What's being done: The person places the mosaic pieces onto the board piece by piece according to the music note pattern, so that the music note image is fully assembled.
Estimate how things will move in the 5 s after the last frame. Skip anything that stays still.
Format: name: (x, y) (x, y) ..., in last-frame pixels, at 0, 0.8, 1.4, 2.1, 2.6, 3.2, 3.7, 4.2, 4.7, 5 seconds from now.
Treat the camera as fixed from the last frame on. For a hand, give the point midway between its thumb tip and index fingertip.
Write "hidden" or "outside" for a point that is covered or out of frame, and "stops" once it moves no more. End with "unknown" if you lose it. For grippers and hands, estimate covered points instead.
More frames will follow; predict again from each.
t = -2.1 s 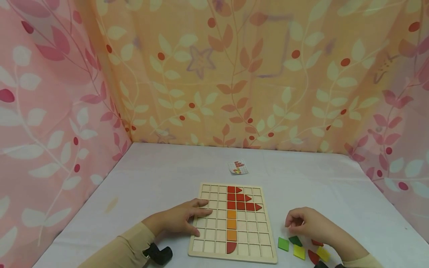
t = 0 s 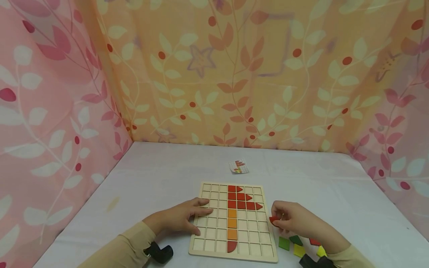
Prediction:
red quarter-circle tile: (274, 220) (229, 221) (221, 223) stops
red quarter-circle tile: (315, 242) (315, 242) (315, 242) (315, 242) (315, 242) (315, 242) (315, 242) (314, 240) (310, 239) (307, 239)
right hand: (272, 224) (229, 220) (219, 221) (220, 223) (219, 224) (236, 213) (276, 216) (311, 237) (312, 242) (307, 242)

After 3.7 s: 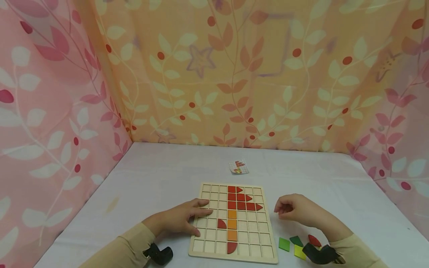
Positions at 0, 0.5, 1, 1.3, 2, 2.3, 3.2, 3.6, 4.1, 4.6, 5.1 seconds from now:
red quarter-circle tile: (314, 240) (314, 241) (310, 240) (307, 240) (258, 216) (242, 215) (213, 222) stops
right hand: (277, 217) (311, 238) (313, 243) (307, 243) (256, 216) (240, 214) (213, 220) (213, 223) (213, 221) (215, 219) (245, 212)

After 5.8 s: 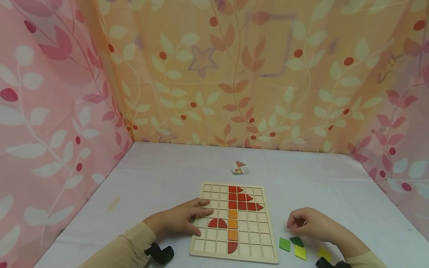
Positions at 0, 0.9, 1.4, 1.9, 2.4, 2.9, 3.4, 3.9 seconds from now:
yellow square tile: (300, 252) (301, 252) (301, 247) (299, 245) (253, 222) (217, 226) (212, 230) (211, 233)
right hand: (289, 233) (300, 255) (303, 251) (299, 245) (253, 223) (216, 225) (210, 228) (210, 231)

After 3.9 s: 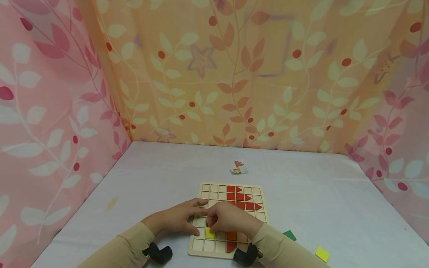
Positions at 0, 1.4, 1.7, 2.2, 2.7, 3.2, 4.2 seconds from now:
yellow square tile: (322, 255) (322, 255) (322, 255) (321, 253) (320, 250) (301, 229) (232, 227)
right hand: (208, 231) (275, 220) (303, 235) (322, 254) (318, 254) (301, 233) (231, 226)

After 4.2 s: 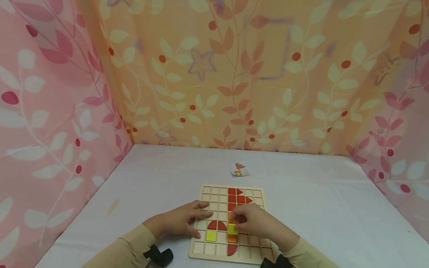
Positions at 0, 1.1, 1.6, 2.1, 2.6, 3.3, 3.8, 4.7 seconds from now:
yellow square tile: (233, 229) (221, 236) stops
light green square tile: (284, 246) (284, 246) (284, 246) (284, 246) (284, 246) (284, 246) (281, 246) (228, 239)
right hand: (232, 228) (222, 235) (222, 238) (245, 225) (281, 230) (284, 247) (283, 246) (227, 239)

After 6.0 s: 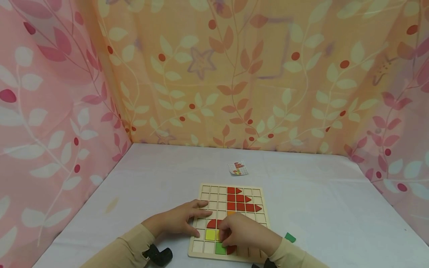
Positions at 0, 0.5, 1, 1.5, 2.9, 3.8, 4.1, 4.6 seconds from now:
dark green quarter-circle tile: (290, 237) (290, 237) (290, 237) (289, 238) (255, 223) (214, 235) (211, 241) (211, 244)
right hand: (221, 246) (241, 226) (268, 220) (289, 236) (252, 223) (214, 233) (211, 237) (207, 240)

